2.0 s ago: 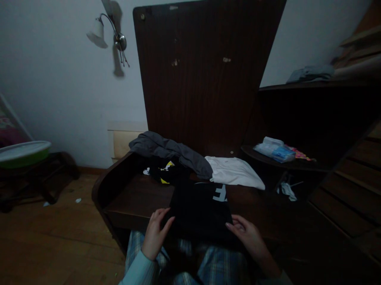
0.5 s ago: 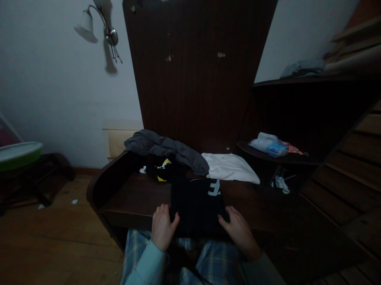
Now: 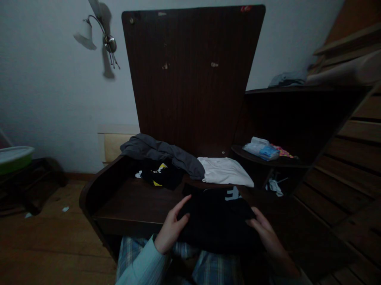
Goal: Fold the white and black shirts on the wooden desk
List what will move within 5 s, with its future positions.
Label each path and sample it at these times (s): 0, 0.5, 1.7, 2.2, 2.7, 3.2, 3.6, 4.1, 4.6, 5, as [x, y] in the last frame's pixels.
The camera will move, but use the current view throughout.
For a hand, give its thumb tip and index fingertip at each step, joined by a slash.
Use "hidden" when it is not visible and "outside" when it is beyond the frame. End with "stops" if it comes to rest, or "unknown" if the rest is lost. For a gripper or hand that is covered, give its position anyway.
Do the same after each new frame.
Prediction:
black shirt with grey lettering: [217, 218] [228, 166] stops
black T-shirt with yellow and white print: [158, 173] [158, 173] [156, 182] [182, 205] [182, 208] [195, 203] stops
left hand: [189, 214]/[190, 197] [209, 168]/[205, 157] [166, 185]/[169, 184] [190, 198]/[194, 205] [169, 179]/[169, 178] [137, 178]/[131, 170] [154, 183]/[159, 182] [152, 183]/[158, 183] [153, 183]/[158, 182] [155, 180]/[160, 180]
right hand: [247, 219]/[242, 212] [244, 168]/[249, 161] [201, 185]/[198, 178] [190, 185]/[189, 179] [187, 204]/[188, 205] [224, 175]/[225, 174] [211, 182]/[211, 183] [210, 181]/[210, 185] [211, 181]/[210, 186] [204, 192]/[206, 191]

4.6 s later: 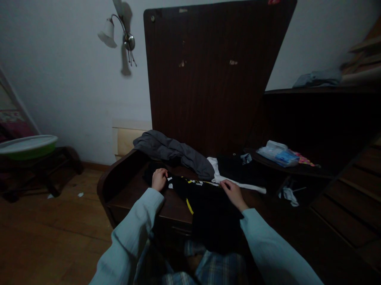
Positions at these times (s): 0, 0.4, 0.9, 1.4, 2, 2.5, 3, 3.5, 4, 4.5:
black T-shirt with yellow and white print: [204, 203] [203, 203] [213, 201] [196, 193] [196, 196] [196, 194] [215, 211] [201, 210] [199, 222] [197, 227]
left hand: [162, 178]/[168, 178] [165, 176]/[169, 176] [194, 214]/[195, 212] [156, 185]/[159, 182] [167, 211]/[172, 210] [181, 185]/[182, 187] unknown
right hand: [221, 182]/[220, 186] [213, 193]/[215, 191] [246, 181]/[233, 183] [245, 180]/[241, 181] [229, 202]/[226, 199] [228, 202]/[226, 201] [261, 164]/[259, 161] [233, 163]/[232, 160] [242, 202]/[250, 205] [246, 192]/[251, 194]

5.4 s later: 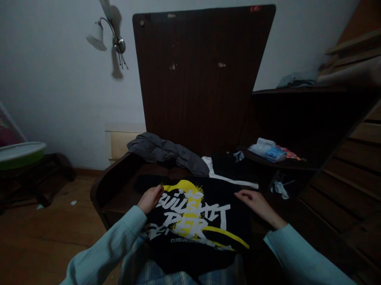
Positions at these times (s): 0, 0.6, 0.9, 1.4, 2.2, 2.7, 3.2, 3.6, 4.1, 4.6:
black T-shirt with yellow and white print: [192, 216] [189, 218] [190, 218] [189, 218] [190, 224] [191, 225] [189, 212] [189, 217] stops
left hand: [163, 191]/[165, 193] [169, 188]/[169, 182] [168, 183]/[169, 181] [166, 181]/[169, 179] [164, 187]/[167, 187] [171, 195]/[171, 191] [163, 164]/[164, 165] [177, 188]/[177, 182] stops
right hand: [235, 193]/[235, 195] [214, 187]/[214, 187] [215, 189]/[213, 188] [213, 190]/[212, 186] [215, 204]/[215, 205] [220, 199]/[220, 198] [213, 171]/[214, 166] [201, 197]/[203, 187] [236, 188]/[240, 190] [245, 178]/[246, 179]

